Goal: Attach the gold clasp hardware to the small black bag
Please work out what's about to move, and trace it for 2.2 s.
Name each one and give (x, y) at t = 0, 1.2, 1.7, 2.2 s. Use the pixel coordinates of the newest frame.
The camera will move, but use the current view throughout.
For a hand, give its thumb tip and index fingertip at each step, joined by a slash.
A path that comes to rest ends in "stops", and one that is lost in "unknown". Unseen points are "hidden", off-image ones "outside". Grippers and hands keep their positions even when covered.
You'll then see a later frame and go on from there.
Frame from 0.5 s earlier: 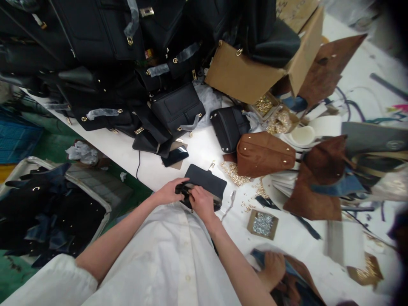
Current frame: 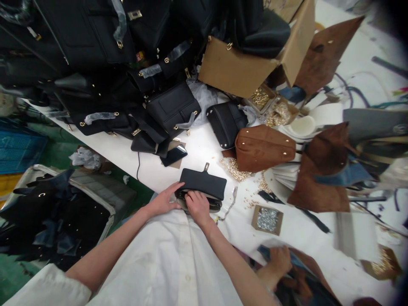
small black bag with gold clasp: (201, 190) (182, 195) (158, 215) (118, 247)
left hand: (179, 206)/(183, 183) (165, 199)/(160, 180) unknown
right hand: (187, 199)/(185, 197) (226, 194)/(228, 191) unknown

